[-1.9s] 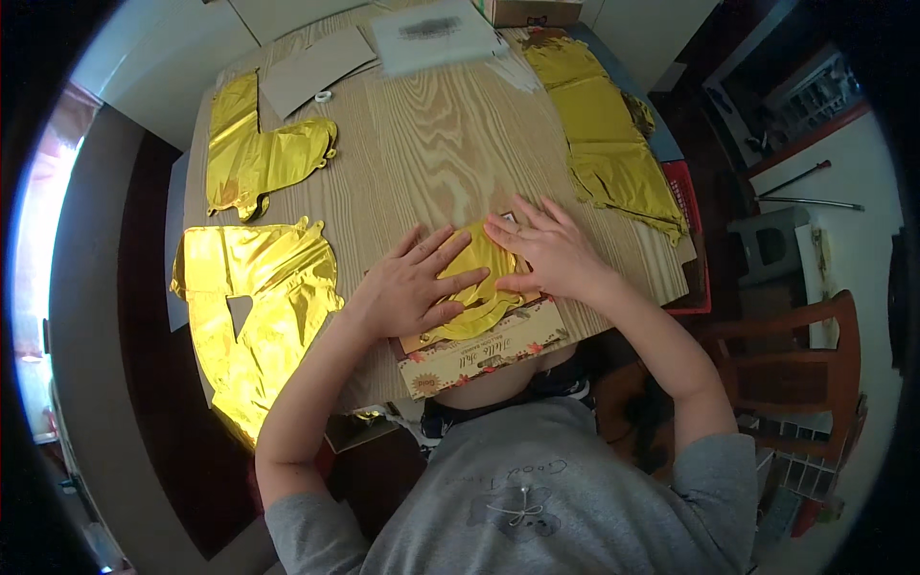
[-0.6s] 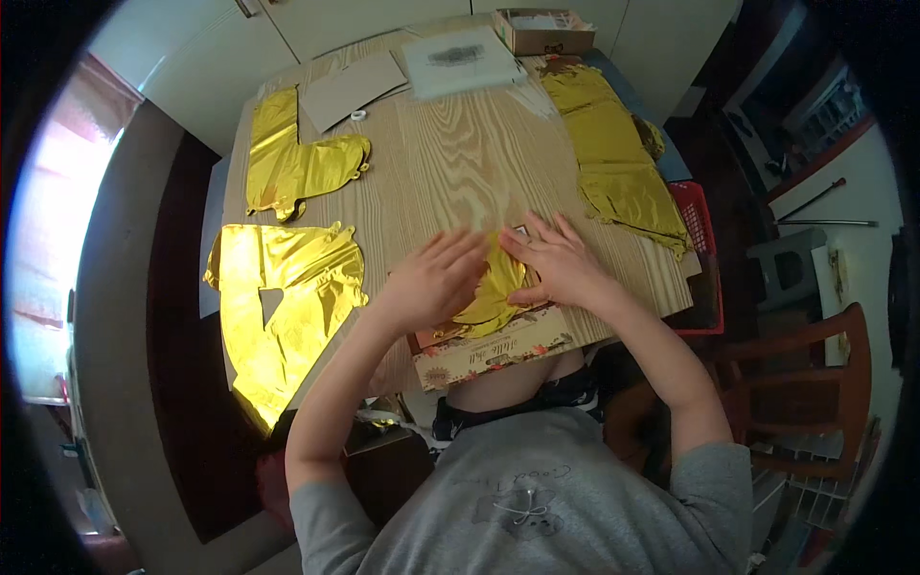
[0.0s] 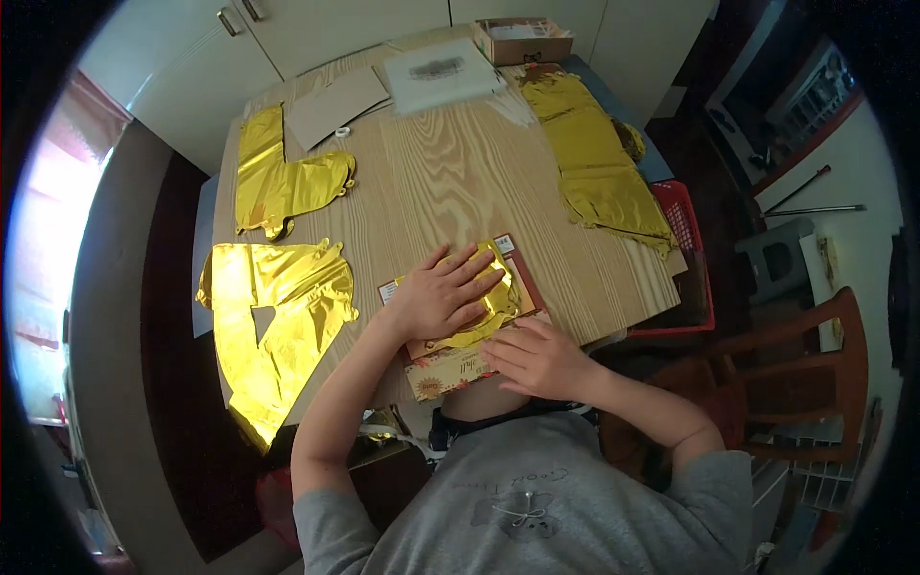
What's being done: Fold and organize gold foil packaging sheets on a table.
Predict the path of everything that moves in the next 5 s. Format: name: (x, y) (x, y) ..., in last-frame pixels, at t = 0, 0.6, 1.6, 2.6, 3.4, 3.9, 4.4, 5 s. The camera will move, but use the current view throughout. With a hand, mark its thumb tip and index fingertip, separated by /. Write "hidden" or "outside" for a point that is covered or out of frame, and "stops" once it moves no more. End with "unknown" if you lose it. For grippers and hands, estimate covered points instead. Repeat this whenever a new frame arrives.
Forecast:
folded gold foil balloon: (471, 299) (469, 306) (471, 309) (464, 312) (466, 312) (452, 314) (459, 342) (458, 351)
printed FALL backing card: (463, 333) (603, 361) (579, 214) stops
left hand: (481, 307)/(498, 269) (479, 308)/(497, 273) (483, 315)/(502, 279) (467, 312)/(469, 263) (459, 316)/(454, 259) (441, 335)/(399, 275) (467, 379)/(462, 343) (442, 395)/(447, 365)
right hand: (506, 381)/(491, 353) (651, 367)/(644, 355) (496, 262)/(487, 246) (483, 281)/(473, 249) (479, 285)/(478, 244) (476, 299)/(476, 250) (491, 327)/(482, 286) (519, 332)/(493, 313)

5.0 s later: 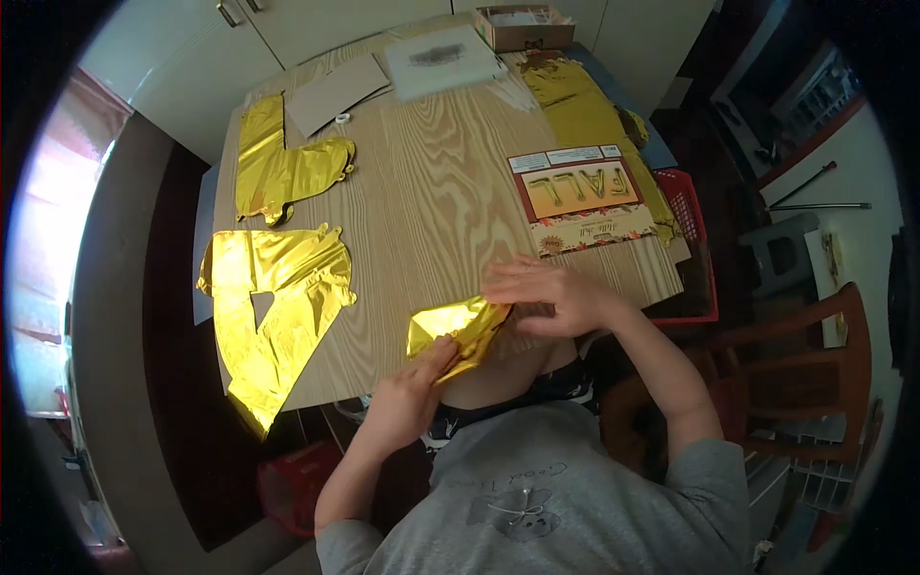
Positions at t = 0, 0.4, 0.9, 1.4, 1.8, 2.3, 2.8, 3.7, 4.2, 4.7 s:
folded gold foil balloon: (456, 335) (452, 346) (472, 359) (475, 362) (475, 363) (473, 364) (469, 364) (466, 359) (424, 342) (362, 332)
printed FALL backing card: (581, 200) (581, 200) (581, 200) (581, 200) (581, 200) (581, 200) (581, 200) (581, 200) (579, 200) (552, 240)
left hand: (440, 380)/(445, 350) (419, 368)/(434, 373) (441, 383)/(444, 382) (441, 384)/(443, 380) (442, 384)/(444, 379) (444, 384)/(448, 376) (441, 380)/(441, 383) (439, 375)/(450, 379) (405, 366)/(412, 345) (340, 362)/(344, 339)
right hand: (518, 316)/(491, 297) (501, 304)/(488, 291) (502, 321)/(496, 321) (509, 328)/(502, 325) (497, 332)/(492, 331) (495, 336)/(496, 330) (497, 340)/(491, 328) (498, 321)/(481, 299) (561, 302)/(557, 229) (608, 235)/(613, 188)

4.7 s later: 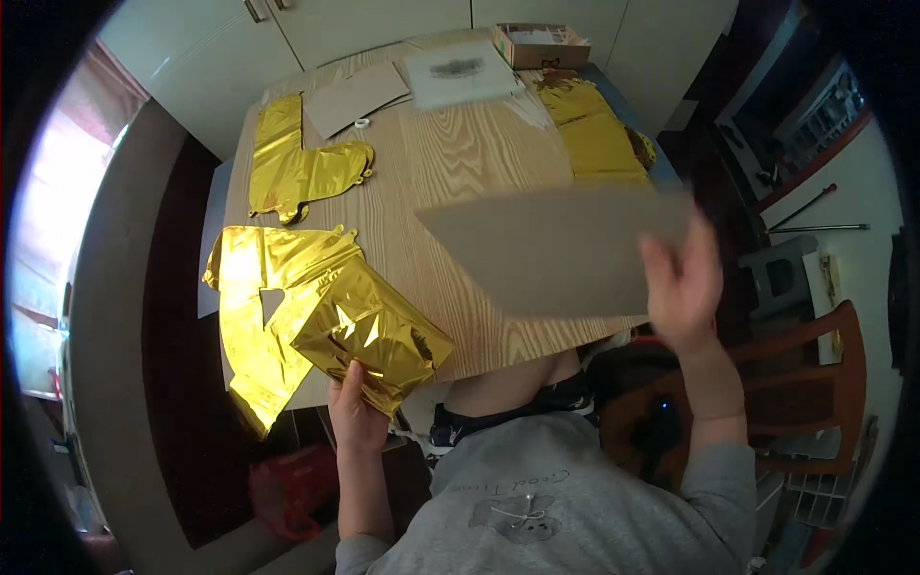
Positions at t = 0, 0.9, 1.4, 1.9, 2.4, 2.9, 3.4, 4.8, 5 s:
folded gold foil balloon: (374, 335) (487, 293) (488, 282) (482, 286) (490, 288) (492, 286) (485, 289) (472, 292) (470, 291)
printed FALL backing card: (568, 252) (501, 286) (502, 284) (497, 284) (495, 285) (495, 284) (491, 288) (478, 289) (476, 289)
left hand: (350, 363)/(355, 341) (467, 300)/(481, 296) (471, 285)/(483, 283) (442, 297)/(439, 278) (490, 316)/(462, 244) (486, 340)/(460, 245) (475, 345)/(447, 251) (462, 349)/(435, 252) (457, 344)/(426, 255)
right hand: (622, 248)/(628, 204) (528, 279)/(522, 233) (520, 292)/(515, 238) (512, 303)/(506, 245) (515, 315)/(507, 245) (522, 325)/(512, 242) (515, 319)/(509, 236) (490, 317)/(469, 242) (494, 321)/(467, 244)

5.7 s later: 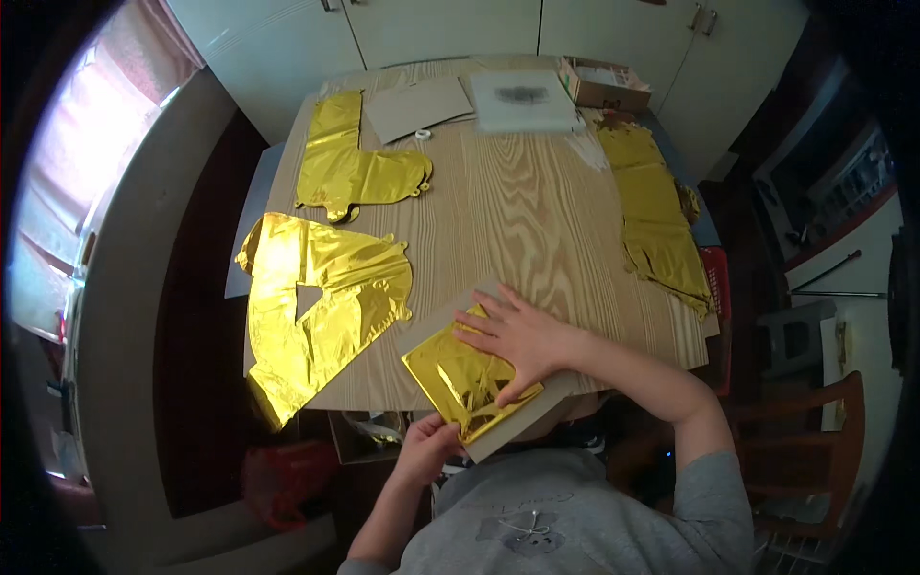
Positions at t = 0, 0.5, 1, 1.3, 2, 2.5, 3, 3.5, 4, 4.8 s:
folded gold foil balloon: (469, 374) (478, 383) (475, 386) (464, 388) (454, 374) (455, 381) (464, 392) (466, 381) (481, 373) (479, 373)
clear plastic bag with warning text: (522, 101) (521, 103) (538, 190) (550, 234) (544, 271) (544, 277) (548, 273) (551, 286) (545, 302) (536, 297)
left hand: (451, 422)/(464, 417) (467, 433)/(475, 425) (469, 431)/(479, 434) (460, 436)/(468, 433) (460, 421)/(468, 419) (460, 424)/(470, 428) (464, 437)/(471, 430) (467, 427)/(476, 421) (487, 420)/(498, 418) (490, 415)/(500, 413)
right hand: (499, 399)/(460, 326) (504, 156)/(518, 125) (516, 244)/(513, 218) (540, 279)/(537, 251) (537, 315)/(540, 299) (532, 314)/(536, 307) (530, 306)/(539, 299) (528, 316)/(533, 310) (521, 332)/(527, 325) (499, 326)/(504, 320)

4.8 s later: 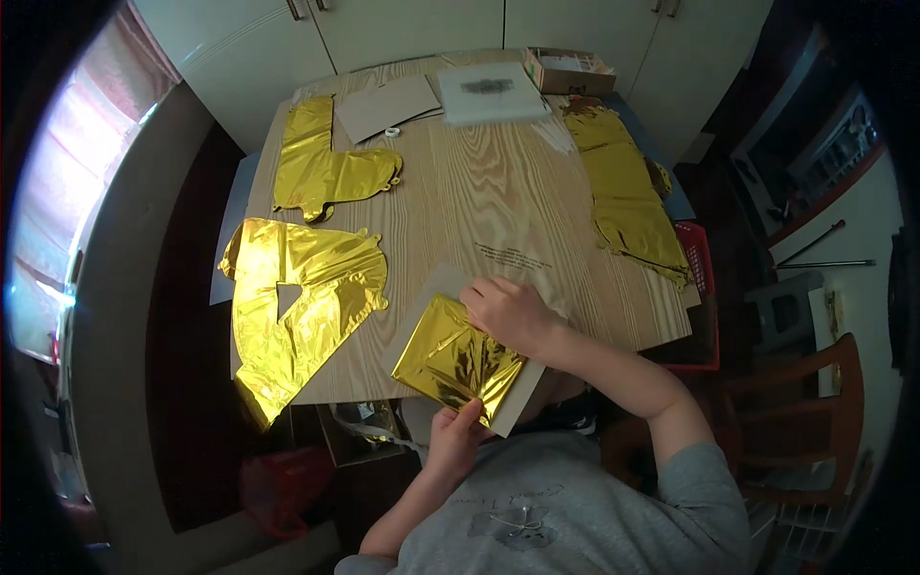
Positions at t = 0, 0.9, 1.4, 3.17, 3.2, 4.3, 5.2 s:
folded gold foil balloon: (459, 359) (454, 360) (460, 369) (469, 331) (469, 329) (477, 287) (474, 246)
printed FALL backing card: (470, 349) (471, 349) (471, 358) (473, 322) (473, 321) (484, 280) (480, 240)
clear plastic bag with warning text: (506, 276) (497, 289) (487, 308) (472, 322) (472, 321) (483, 280) (478, 241)
small white ribbon roll: (391, 131) (391, 131) (391, 131) (391, 131) (391, 131) (391, 131) (428, 274)
left hand: (473, 401)/(483, 398) (481, 396)/(492, 393) (468, 418)/(477, 418) (473, 393)/(488, 398) (473, 393)/(488, 397) (380, 198)/(379, 192) (416, 285)/(423, 272)
right hand: (474, 310)/(479, 303) (470, 328)/(469, 325) (459, 358)/(460, 356) (486, 385)/(468, 357) (486, 384)/(468, 355) (498, 335)/(493, 326) (494, 278)/(493, 276)

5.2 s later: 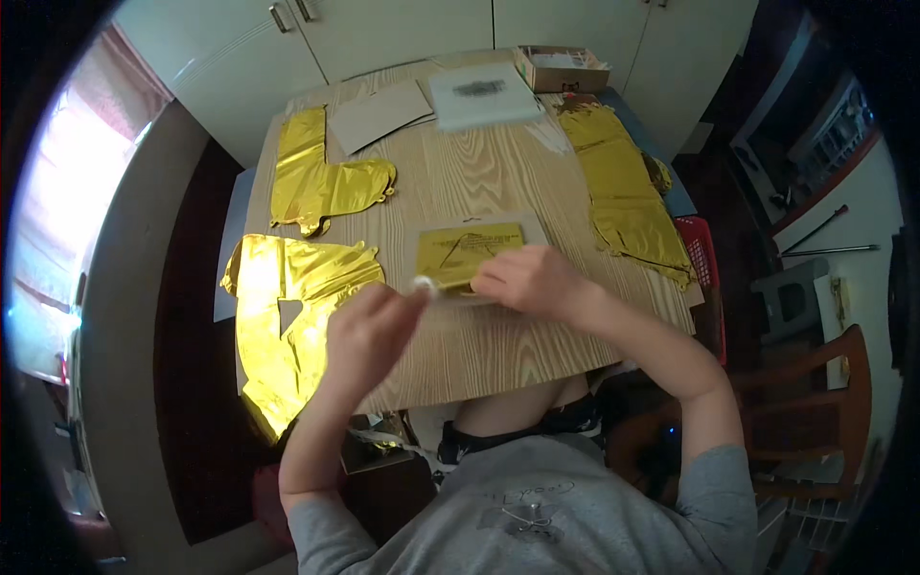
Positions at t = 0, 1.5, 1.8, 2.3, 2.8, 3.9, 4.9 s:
folded gold foil balloon: (470, 256) (477, 283) (477, 285) hidden hidden (476, 284) (476, 284)
printed FALL backing card: (476, 250) (483, 276) (483, 279) hidden hidden (483, 277) (483, 278)
clear plastic bag with warning text: (474, 252) (480, 277) (480, 281) hidden hidden (480, 279) (480, 278)
left hand: (413, 300)/(419, 286) (464, 298)/(467, 265) (481, 304)/(489, 261) unknown
right hand: (492, 288)/(490, 286) (501, 337)/(500, 334) (510, 347)/(503, 337) (560, 175)/(560, 169) (553, 151)/(558, 149) (529, 391)/(522, 379) (552, 323)/(545, 301)

